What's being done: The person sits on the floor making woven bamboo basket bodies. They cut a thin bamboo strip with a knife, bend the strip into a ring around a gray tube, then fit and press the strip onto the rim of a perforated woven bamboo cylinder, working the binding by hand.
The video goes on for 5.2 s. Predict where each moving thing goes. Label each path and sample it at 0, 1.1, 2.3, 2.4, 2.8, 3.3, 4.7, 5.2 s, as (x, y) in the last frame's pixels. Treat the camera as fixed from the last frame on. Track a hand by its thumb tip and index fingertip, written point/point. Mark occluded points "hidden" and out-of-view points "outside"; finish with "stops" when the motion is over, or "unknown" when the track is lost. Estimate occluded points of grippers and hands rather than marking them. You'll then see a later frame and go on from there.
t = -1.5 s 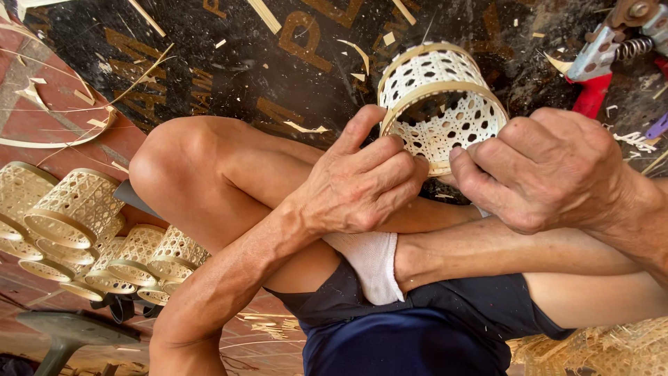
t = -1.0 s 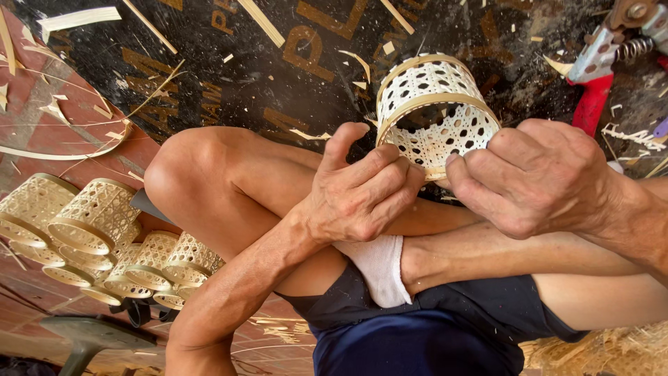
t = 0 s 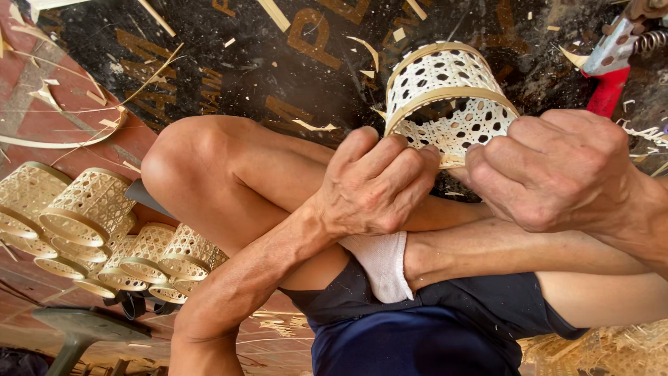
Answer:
perforated woven bamboo cylinder: (449, 104) (453, 100) (446, 116) (447, 116) (449, 117) (450, 113) (445, 131) (447, 115)
left hand: (416, 179)/(431, 151) (419, 175)/(429, 157) (417, 179)/(443, 152) (421, 178)/(448, 154) (421, 185)/(447, 161) (417, 175)/(436, 155) (422, 198)/(436, 160) (419, 173)/(434, 150)
right hand: (470, 161)/(487, 156) (488, 154)/(484, 145) (488, 190)/(486, 174) (488, 191)/(482, 171) (475, 191)/(472, 163) (478, 160)/(485, 167) (473, 204)/(466, 179) (466, 170)/(475, 170)

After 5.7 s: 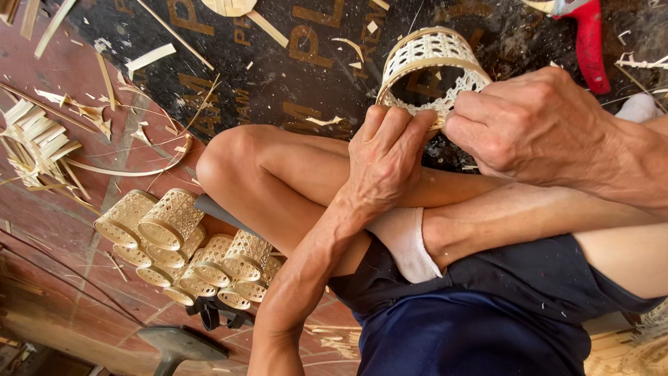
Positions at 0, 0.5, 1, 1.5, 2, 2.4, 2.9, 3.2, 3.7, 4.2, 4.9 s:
perforated woven bamboo cylinder: (433, 75) (429, 72) (428, 75) (429, 78) (452, 131) (459, 298) (491, 340) (489, 345) (454, 330) (460, 248) (462, 245)
left hand: (423, 128)/(431, 109) (418, 134)/(435, 109) (414, 129)/(436, 105) (426, 150)/(439, 127) (441, 207)/(451, 189) (450, 333)/(459, 307) outside outside outside/(425, 375) (419, 303)/(395, 267) (428, 228)/(435, 203)
right hand: (472, 127)/(485, 129) (464, 127)/(483, 124) (466, 130)/(481, 127) (480, 136)/(495, 129) (504, 204)/(511, 184) (501, 329)/(512, 309) outside outside (584, 366)/(582, 362) (496, 233)/(477, 202) (473, 224)/(506, 225)

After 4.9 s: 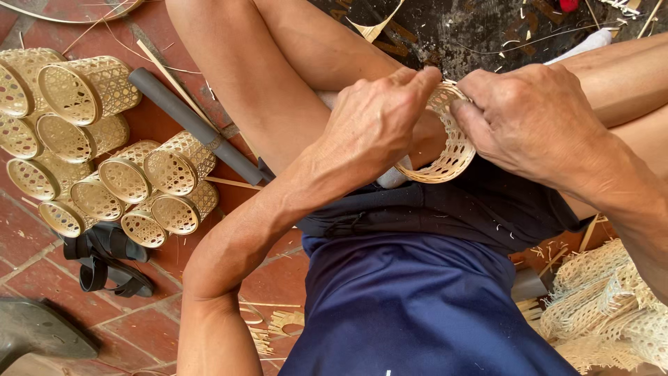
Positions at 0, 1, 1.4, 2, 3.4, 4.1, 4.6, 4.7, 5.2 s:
perforated woven bamboo cylinder: (438, 134) (428, 102) outside outside outside outside stops
thin curved bamboo strip: hidden hidden hidden hidden outside (477, 94) (404, 91) (410, 87) (363, 35)
left hand: (410, 114)/(423, 82) (391, 75)/(407, 44) outside outside outside outside outside (392, 0)/outside (473, 107)/(484, 82)
right hand: (454, 108)/(481, 111) (471, 57)/(470, 36) outside outside outside outside (531, 68)/(527, 44) (525, 57)/(531, 41) (518, 71)/(522, 48)

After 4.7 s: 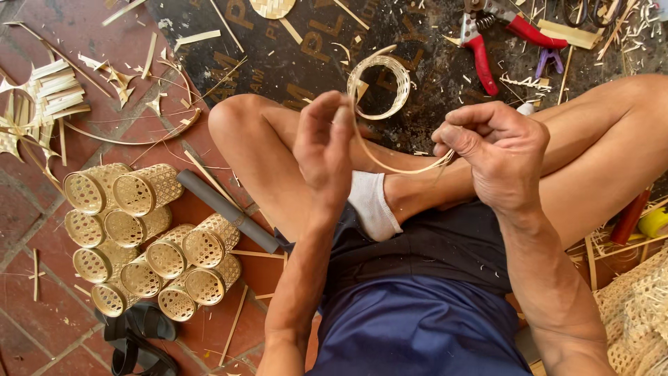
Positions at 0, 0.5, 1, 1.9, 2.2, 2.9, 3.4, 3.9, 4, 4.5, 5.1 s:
perforated woven bamboo cylinder: (380, 87) (380, 87) (380, 87) (380, 87) (380, 87) (380, 87) (380, 87) (380, 87) (380, 87) (398, 92) (397, 88)
thin curved bamboo strip: (378, 162) (335, 135) (330, 148) (365, 122) (351, 95) (349, 60) (361, 53) (269, 54) (267, 53) (309, 73) (314, 58)
red-handled pruning shears: (487, 23) (487, 23) (487, 23) (487, 23) (512, 33) (444, 163) (486, 153) (465, 40) (476, 47) stops
left hand: (353, 112)/(346, 96) (418, 170)/(418, 154) (377, 190)/(374, 180) (389, 180)/(392, 169) (381, 147)/(377, 140) (387, 144)/(376, 128) (383, 137)/(377, 127) (305, 115)/(303, 107) (328, 92)/(323, 86) (369, 79)/(375, 65) (379, 62)/(379, 59)
right hand: (450, 134)/(453, 124) (438, 145)/(439, 131) (517, 136)/(513, 139) (472, 65)/(512, 6) (502, 70)/(505, 59) (468, 179)/(441, 116) (483, 137)/(476, 102) (457, 60)/(470, 30) (430, 71)/(438, 55) (413, 61)/(429, 74) (407, 68)/(413, 54)

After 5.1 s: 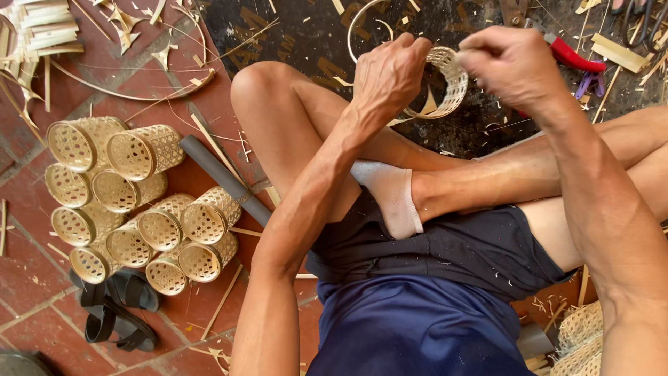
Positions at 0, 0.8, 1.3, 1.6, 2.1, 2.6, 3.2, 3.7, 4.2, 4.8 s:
perforated woven bamboo cylinder: (436, 84) (421, 113) (419, 118) (417, 120) (419, 123) (417, 125) (420, 124) (417, 98) (428, 93) (465, 86)
thin curved bamboo strip: (351, 37) (361, 34) (342, 42) (348, 24) (350, 28) (352, 35) (357, 36) (348, 33) (346, 38) (371, 23)
left hand: (422, 52)/(421, 49) (394, 71)/(393, 63) (394, 77)/(392, 65) (397, 76)/(387, 75) (393, 77)/(395, 75) (393, 80)/(392, 81) (398, 79)/(399, 74) (390, 69)/(383, 45) (394, 88)/(398, 65) (350, 32)/(349, 33)
right hand: (451, 64)/(459, 50) (423, 76)/(425, 69) (434, 77)/(440, 85) (420, 80)/(427, 84) (425, 83)/(434, 89) (425, 84)/(434, 92) (419, 80)/(428, 88) (435, 90)/(439, 84) (440, 89)/(444, 85) (528, 56)/(524, 59)

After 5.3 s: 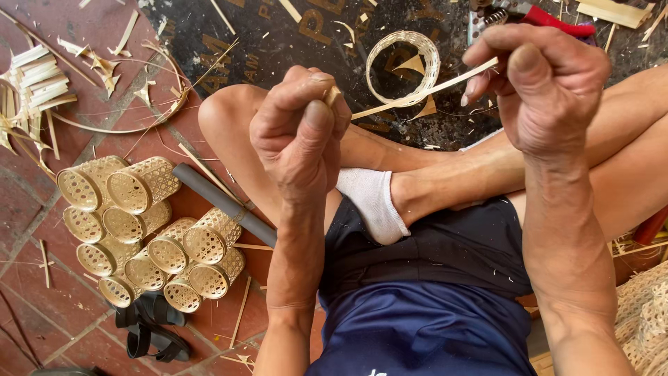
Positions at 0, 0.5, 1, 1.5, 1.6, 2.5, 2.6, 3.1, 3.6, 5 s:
perforated woven bamboo cylinder: (403, 69) (403, 69) (410, 74) (417, 76) (419, 70) (425, 68) (425, 68) (420, 71) (420, 70) (423, 66)
thin curved bamboo strip: (417, 96) (592, 36) (596, 31) (506, 43) (479, 49) (434, 68) (438, 72) (420, 50) hidden hidden
left hand: (320, 112)/(324, 85) (365, 73)/(346, 52) (417, 33)/(435, 39) (388, 62)/(388, 42) (396, 49)/(402, 30) (404, 122)/(404, 107) (401, 133)/(403, 116) (406, 120)/(416, 112) (414, 115)/(427, 104) (409, 109)/(421, 98)
right hand: (524, 61)/(491, 47) (644, 71)/(611, 67) (641, 90)/(614, 90) (562, 110)/(556, 96) (525, 120)/(526, 109) (476, 142)/(474, 130) (485, 141)/(482, 128) (456, 123)/(450, 116) (447, 117)/(451, 107) (433, 106)/(442, 97)

